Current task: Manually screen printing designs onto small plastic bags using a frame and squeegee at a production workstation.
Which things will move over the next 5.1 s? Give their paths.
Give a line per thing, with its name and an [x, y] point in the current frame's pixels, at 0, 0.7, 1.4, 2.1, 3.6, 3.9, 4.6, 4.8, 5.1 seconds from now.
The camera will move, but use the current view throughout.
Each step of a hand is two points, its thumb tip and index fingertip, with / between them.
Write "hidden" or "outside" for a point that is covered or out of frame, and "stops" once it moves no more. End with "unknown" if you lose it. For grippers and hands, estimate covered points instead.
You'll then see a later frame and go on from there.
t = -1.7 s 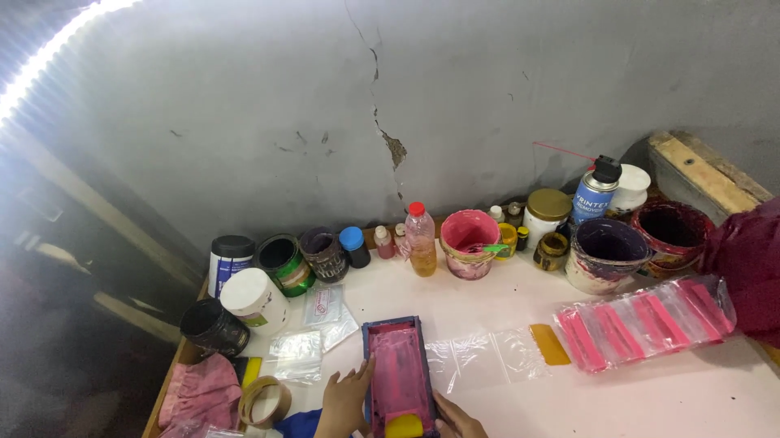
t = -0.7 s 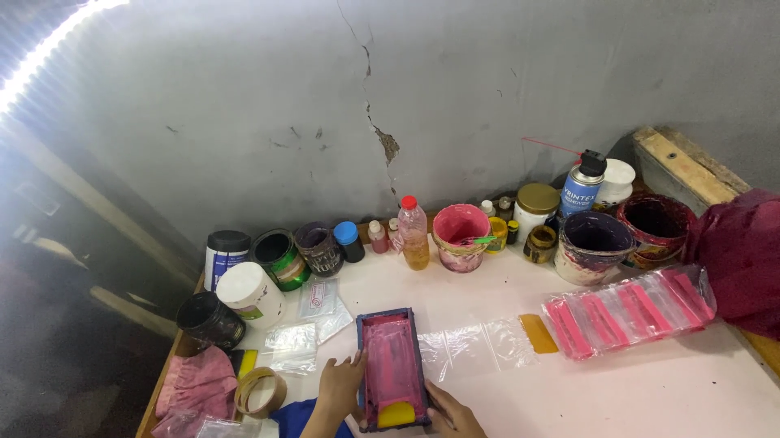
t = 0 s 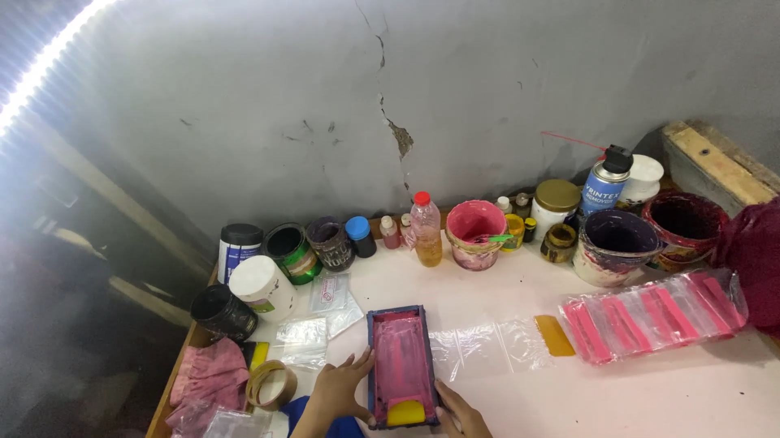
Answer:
small yellow ink-stained squeegee: [406, 412] [406, 413] [398, 389] [399, 370] [399, 377] [396, 346] [395, 369] [396, 391] [393, 342]
left hand: [373, 428]/[375, 352] [369, 427]/[377, 352] [368, 408]/[373, 348] [373, 429]/[376, 352] [370, 414]/[375, 352] [356, 415]/[374, 355] [358, 416]/[376, 355] [374, 427]/[375, 353] [373, 428]/[375, 353]
right hand: [436, 409]/[436, 380] [419, 429]/[417, 418] [415, 393]/[416, 392] [415, 371]/[404, 372] [417, 375]/[400, 377] [408, 350]/[401, 346] [408, 375]/[401, 372] [415, 398]/[404, 394] [406, 342]/[395, 339]

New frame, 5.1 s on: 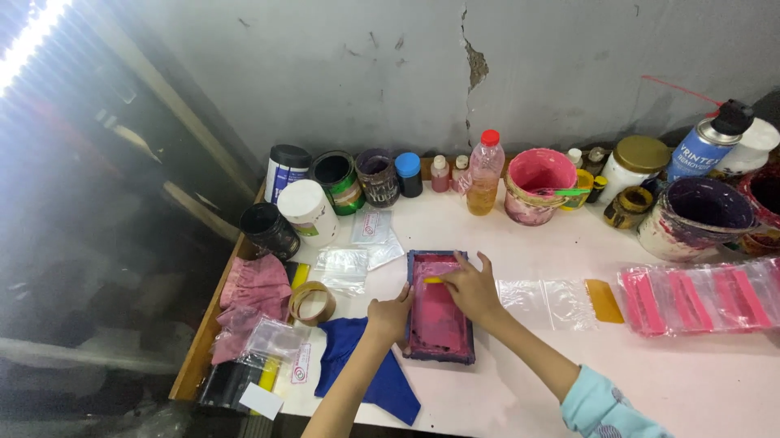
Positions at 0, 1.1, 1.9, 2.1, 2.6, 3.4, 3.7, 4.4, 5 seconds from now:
small yellow ink-stained squeegee: [435, 280] [435, 304] [429, 320] [428, 310] [432, 313] [434, 296] [435, 294] [431, 319] [432, 269]
left hand: [406, 354]/[413, 287] [395, 342]/[414, 289] [407, 353]/[414, 286] [406, 349]/[414, 285] [406, 349]/[414, 284] [391, 329]/[417, 286] [391, 327]/[416, 285] [390, 335]/[417, 286] [391, 329]/[417, 286]
right hand: [447, 282]/[436, 278] [448, 308]/[443, 303] [445, 329]/[436, 322] [462, 321]/[438, 315] [456, 322]/[438, 311] [453, 303]/[440, 296] [451, 303]/[441, 296] [450, 328]/[435, 323] [448, 272]/[433, 268]

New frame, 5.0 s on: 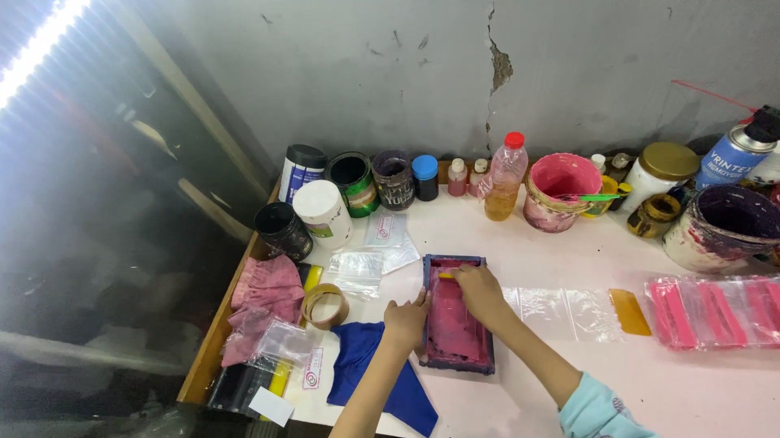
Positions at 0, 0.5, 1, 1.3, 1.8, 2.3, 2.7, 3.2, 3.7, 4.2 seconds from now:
small yellow ink-stained squeegee: [447, 276] [444, 310] [446, 302] [446, 321] [446, 280] [445, 302] [445, 333] [448, 296] [447, 282] [444, 308]
left hand: [406, 338]/[432, 294] [420, 361]/[429, 292] [411, 354]/[430, 294] [406, 346]/[432, 294] [413, 355]/[431, 295] [423, 360]/[431, 293] stops
right hand: [463, 280]/[448, 275] [456, 324]/[448, 309] [464, 308]/[452, 307] [460, 329]/[449, 326] [460, 285]/[449, 277] [453, 317]/[448, 298] [459, 350]/[448, 329] [464, 303]/[449, 293] [465, 288]/[448, 279] [457, 324]/[447, 304]

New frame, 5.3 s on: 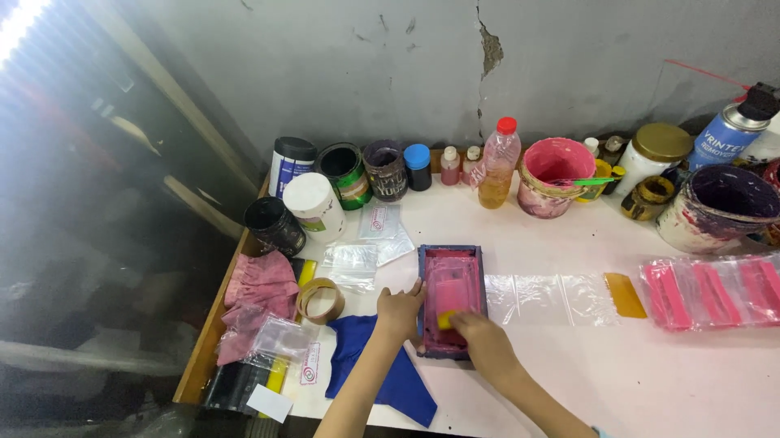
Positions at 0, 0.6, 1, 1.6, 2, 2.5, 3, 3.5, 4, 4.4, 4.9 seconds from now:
small yellow ink-stained squeegee: [446, 320] [445, 276] [445, 322] [440, 288] [447, 271] [442, 301] [442, 326] [441, 322] [441, 318] [441, 321] [445, 288]
left hand: [410, 345]/[427, 287] [403, 338]/[426, 285] [420, 352]/[426, 282] [398, 333]/[426, 284] [400, 339]/[427, 285] [418, 352]/[426, 283] [416, 352]/[424, 281] [415, 348]/[423, 281] [414, 332]/[422, 276] [414, 344]/[425, 281] [411, 332]/[425, 281]
right hand: [468, 329]/[448, 322] [463, 285]/[446, 274] [461, 337]/[448, 322] [458, 295]/[441, 289] [463, 275]/[446, 271] [447, 313]/[442, 300] [459, 341]/[445, 323] [459, 335]/[444, 324] [456, 330]/[444, 320] [459, 333]/[446, 325] [475, 298]/[443, 290]

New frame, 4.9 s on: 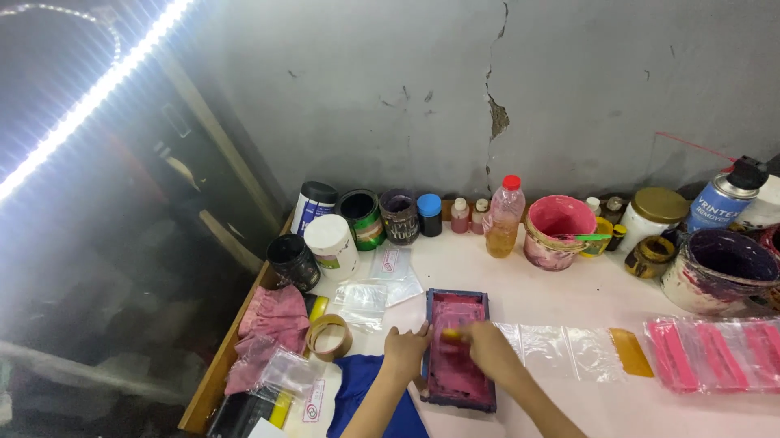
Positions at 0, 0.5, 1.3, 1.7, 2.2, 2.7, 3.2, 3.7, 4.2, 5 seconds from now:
small yellow ink-stained squeegee: [452, 333] [445, 366] [453, 353] [453, 359] [450, 328] [454, 374] [461, 361] [450, 344] [453, 310] [450, 361]
left hand: [417, 376]/[433, 326] [418, 392]/[433, 326] [419, 393]/[433, 327] [407, 364]/[434, 328] [406, 365]/[434, 329] [418, 397]/[432, 326] [409, 362]/[433, 328] [409, 363]/[435, 329] [403, 372]/[433, 329] [420, 399]/[432, 328]
right hand: [481, 345]/[449, 335] [458, 377]/[445, 367] [481, 370]/[454, 350] [470, 369]/[456, 359] [467, 332]/[450, 321] [478, 388]/[455, 370] [482, 380]/[466, 360] [474, 358]/[453, 346] [467, 317]/[453, 309] [463, 377]/[453, 356]

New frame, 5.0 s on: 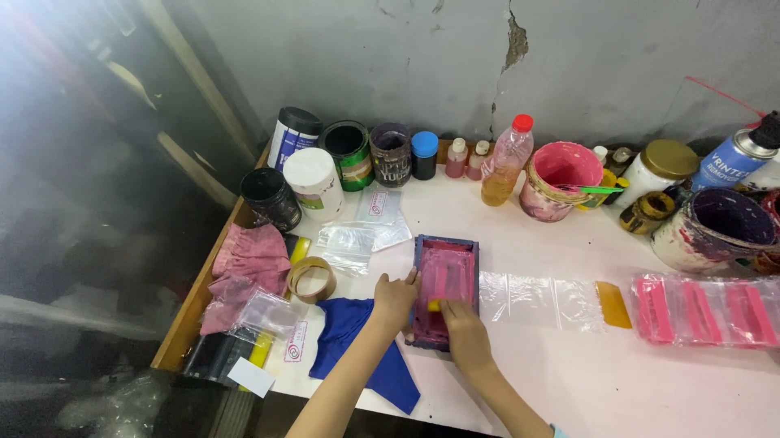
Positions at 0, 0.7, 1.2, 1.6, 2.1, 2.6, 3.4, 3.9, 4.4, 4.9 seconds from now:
small yellow ink-stained squeegee: [436, 305] [441, 289] [443, 284] [445, 261] [442, 312] [443, 278] [442, 263] [438, 313] [448, 261] [439, 300]
left hand: [404, 339]/[419, 272] [405, 342]/[419, 272] [390, 312]/[422, 274] [388, 316]/[422, 274] [406, 343]/[420, 273] [392, 314]/[424, 275] [389, 318]/[424, 275] [405, 341]/[420, 273] [388, 317]/[422, 277] [389, 319]/[423, 277]
right hand: [448, 321]/[440, 301] [453, 306]/[445, 285] [467, 295]/[447, 283] [463, 271]/[445, 258] [454, 329]/[443, 312] [463, 284]/[444, 276] [461, 274]/[443, 258] [452, 328]/[439, 314] [465, 270]/[449, 258] [463, 304]/[443, 297]

